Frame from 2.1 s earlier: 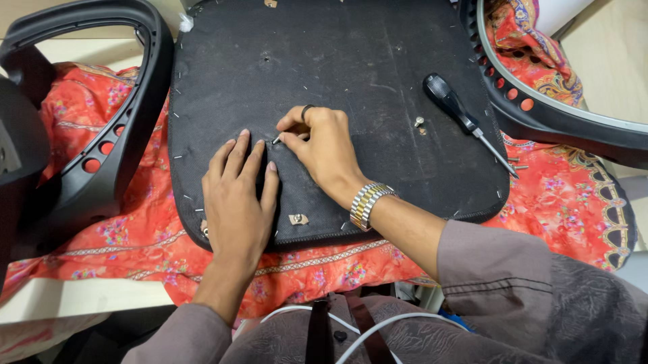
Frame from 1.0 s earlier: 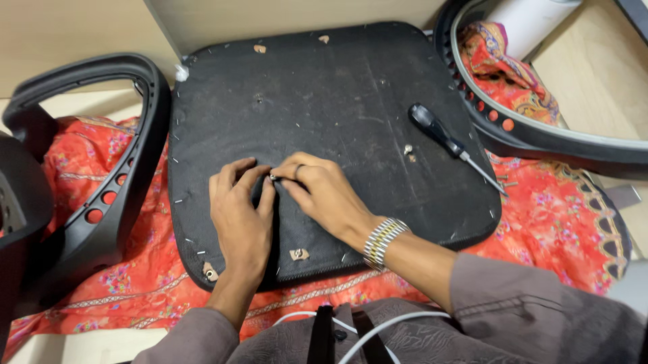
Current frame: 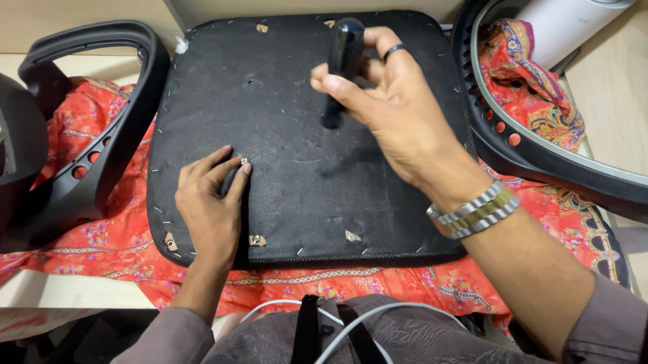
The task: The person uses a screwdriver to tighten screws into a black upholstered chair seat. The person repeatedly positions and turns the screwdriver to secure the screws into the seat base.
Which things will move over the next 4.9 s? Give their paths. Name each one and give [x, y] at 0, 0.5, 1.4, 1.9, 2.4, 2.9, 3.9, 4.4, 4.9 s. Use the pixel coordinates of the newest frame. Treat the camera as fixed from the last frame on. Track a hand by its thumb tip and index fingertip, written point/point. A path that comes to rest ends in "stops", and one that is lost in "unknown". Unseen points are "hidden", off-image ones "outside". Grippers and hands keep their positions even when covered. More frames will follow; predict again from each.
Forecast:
black-handled screwdriver: [337, 91] [223, 88] [176, 97] [169, 147] [187, 102] [203, 117] [188, 108] [174, 109] [171, 104]
small silver screw: [244, 162] [243, 156] [241, 160] [234, 160] [225, 160] hidden hidden hidden hidden
left hand: [246, 169]/[239, 158] [242, 162]/[237, 152] [239, 170]/[227, 151] [210, 167]/[215, 149] [235, 151]/[236, 139] [237, 161]/[239, 148] [242, 155]/[236, 149] [239, 158]/[236, 150] [236, 153]/[234, 145]
right hand: [332, 84]/[342, 51] [258, 96]/[273, 57] [232, 115]/[236, 68] [210, 157]/[216, 142] [210, 129]/[198, 95] [208, 136]/[227, 109] [216, 137]/[208, 114] [200, 135]/[186, 107] [193, 133]/[191, 94]

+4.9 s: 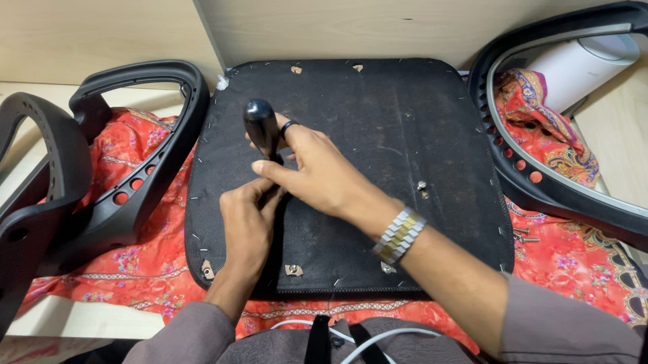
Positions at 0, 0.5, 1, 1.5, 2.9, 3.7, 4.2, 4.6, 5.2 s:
black-handled screwdriver: [266, 144] [270, 164] [273, 135] [276, 135] [281, 142] [280, 140] [273, 144] [271, 144] [269, 156]
right hand: [258, 166]/[256, 131] [258, 182]/[283, 163] [264, 158]/[273, 138] [263, 156]/[269, 141] [263, 172]/[284, 149] [261, 162]/[262, 123] [279, 167]/[258, 148] [275, 168]/[257, 148] [274, 176]/[269, 151]

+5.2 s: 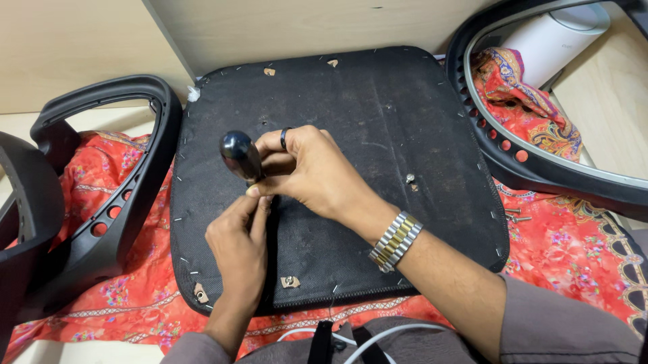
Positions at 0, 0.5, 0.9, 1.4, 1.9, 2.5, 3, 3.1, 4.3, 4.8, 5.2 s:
black-handled screwdriver: [248, 170] [247, 172] [245, 167] [236, 170] [244, 166] [236, 166] [232, 162] [233, 163] [240, 162] [231, 167] [234, 173]
right hand: [255, 192]/[246, 166] [245, 191]/[227, 168] [246, 188]/[241, 167] [246, 187]/[231, 169] [241, 188]/[243, 154] [237, 186]/[243, 155] [236, 178]/[222, 151] [246, 182]/[237, 158] [235, 185]/[245, 160] [225, 183]/[221, 153] [222, 188]/[239, 168]

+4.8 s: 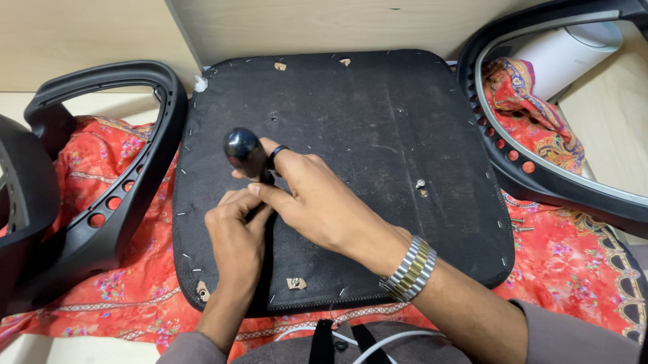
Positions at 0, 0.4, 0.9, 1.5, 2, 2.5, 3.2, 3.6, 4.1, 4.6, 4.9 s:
black-handled screwdriver: [253, 166] [255, 172] [279, 171] [258, 181] [260, 180] [268, 168] [259, 160] [262, 153] [251, 145] [249, 145] [245, 151]
left hand: [273, 200]/[270, 190] [271, 204]/[265, 200] [277, 203]/[276, 193] [271, 204]/[263, 204] [272, 201]/[267, 197] [274, 202]/[269, 198] [273, 198]/[269, 197] [276, 194]/[271, 194] [274, 193]/[275, 185] stops
right hand: [247, 183]/[243, 151] [243, 188]/[260, 167] [250, 184]/[259, 155] [242, 198]/[247, 166] [263, 197]/[255, 162] [250, 188]/[265, 157] [249, 185]/[258, 161] [252, 181]/[266, 150] [259, 164]/[250, 127] [243, 171]/[266, 148] [265, 163]/[245, 125]

